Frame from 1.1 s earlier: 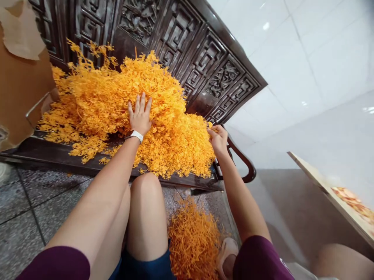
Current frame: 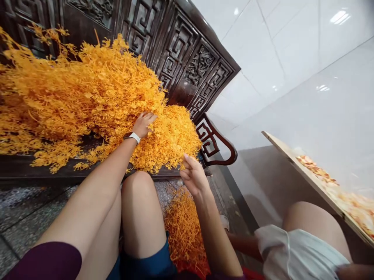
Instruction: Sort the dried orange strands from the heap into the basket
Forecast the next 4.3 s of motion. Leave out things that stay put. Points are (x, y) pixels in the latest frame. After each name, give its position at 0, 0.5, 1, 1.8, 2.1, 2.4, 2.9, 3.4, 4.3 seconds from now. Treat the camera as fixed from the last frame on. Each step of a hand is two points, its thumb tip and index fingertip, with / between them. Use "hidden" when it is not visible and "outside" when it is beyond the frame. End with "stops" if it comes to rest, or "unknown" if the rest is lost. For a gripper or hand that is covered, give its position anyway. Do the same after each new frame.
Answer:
dried orange sprig: (177, 151) (215, 169) (248, 214) (173, 124) (162, 126) (174, 128) (149, 122) (166, 132) (178, 122)
left hand: (153, 130)/(158, 119) (151, 134)/(159, 120) (198, 160)/(200, 153) (174, 120)/(172, 122) unknown
right hand: (184, 155)/(193, 164) (223, 169)/(228, 180) (263, 176)/(255, 186) (197, 114)/(195, 121) (194, 127)/(193, 130) (199, 134)/(198, 132) (182, 145)/(183, 142) (194, 123)/(185, 127) (186, 124)/(183, 124)

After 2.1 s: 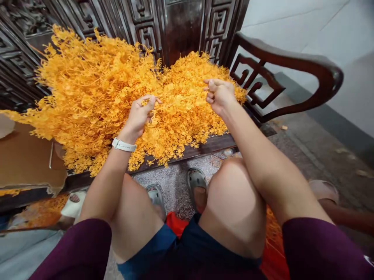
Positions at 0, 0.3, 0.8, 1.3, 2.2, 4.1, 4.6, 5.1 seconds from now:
dried orange sprig: (161, 105) (164, 102) (131, 113) (151, 114) (163, 91) (146, 103) (170, 103) (186, 100)
right hand: (205, 78)/(205, 84) (224, 82)/(219, 81) (189, 117)/(191, 112) (188, 76)/(183, 90) (172, 86)/(174, 89) (201, 64)/(190, 73) (188, 62)/(168, 80) (193, 53)/(181, 82)

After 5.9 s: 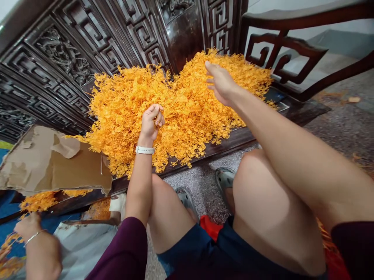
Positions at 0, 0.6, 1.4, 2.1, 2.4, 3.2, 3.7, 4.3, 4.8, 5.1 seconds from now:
dried orange sprig: (159, 118) (172, 106) (183, 105) (147, 112) (152, 111) (169, 101) (176, 94) (177, 96) (179, 99) (177, 103)
left hand: (160, 104)/(162, 111) (171, 107)/(175, 109) (173, 121)/(179, 119) (136, 101)/(143, 103) (143, 101)/(151, 100) (174, 106)/(166, 97) (166, 104)/(168, 107) (140, 106)/(142, 114) (157, 99)/(164, 101) (184, 110)/(182, 114)
right hand: (204, 66)/(199, 79) (183, 85)/(183, 98) (185, 86)/(198, 96) unknown

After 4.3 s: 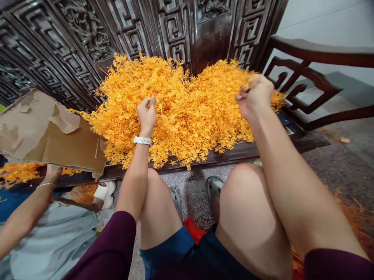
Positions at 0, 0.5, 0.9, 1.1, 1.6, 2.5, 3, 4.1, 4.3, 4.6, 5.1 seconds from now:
dried orange sprig: (199, 95) (201, 98) (196, 102) (198, 104) (185, 108) (189, 109) (172, 111) (170, 117) (179, 102) (202, 98) (279, 83)
left hand: (155, 95)/(155, 105) (176, 93)/(182, 97) (203, 111)/(197, 114) (204, 110)/(194, 122) (185, 101)/(187, 102) (192, 109)/(186, 109) (178, 104)/(174, 107) (147, 91)/(168, 95) (163, 91)/(176, 96) (171, 95)/(182, 95) (195, 114)/(189, 98)

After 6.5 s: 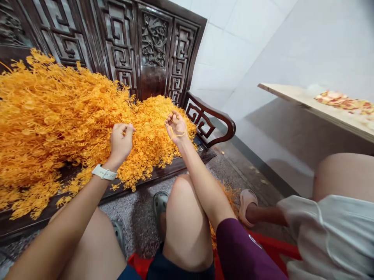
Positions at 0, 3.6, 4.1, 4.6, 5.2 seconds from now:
dried orange sprig: hidden (107, 127) (111, 123) (117, 124) (124, 125)
right hand: (172, 113)/(175, 112) (123, 129)/(134, 137) (145, 103)/(155, 120) (140, 104)/(148, 116) (130, 109)/(139, 122)

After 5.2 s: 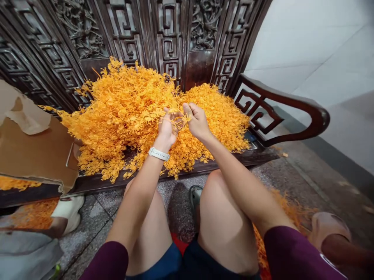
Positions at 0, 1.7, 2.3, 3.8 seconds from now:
right hand: (183, 102)/(189, 115) (202, 86)/(194, 107) (184, 116)/(184, 125) (205, 102)/(198, 111)

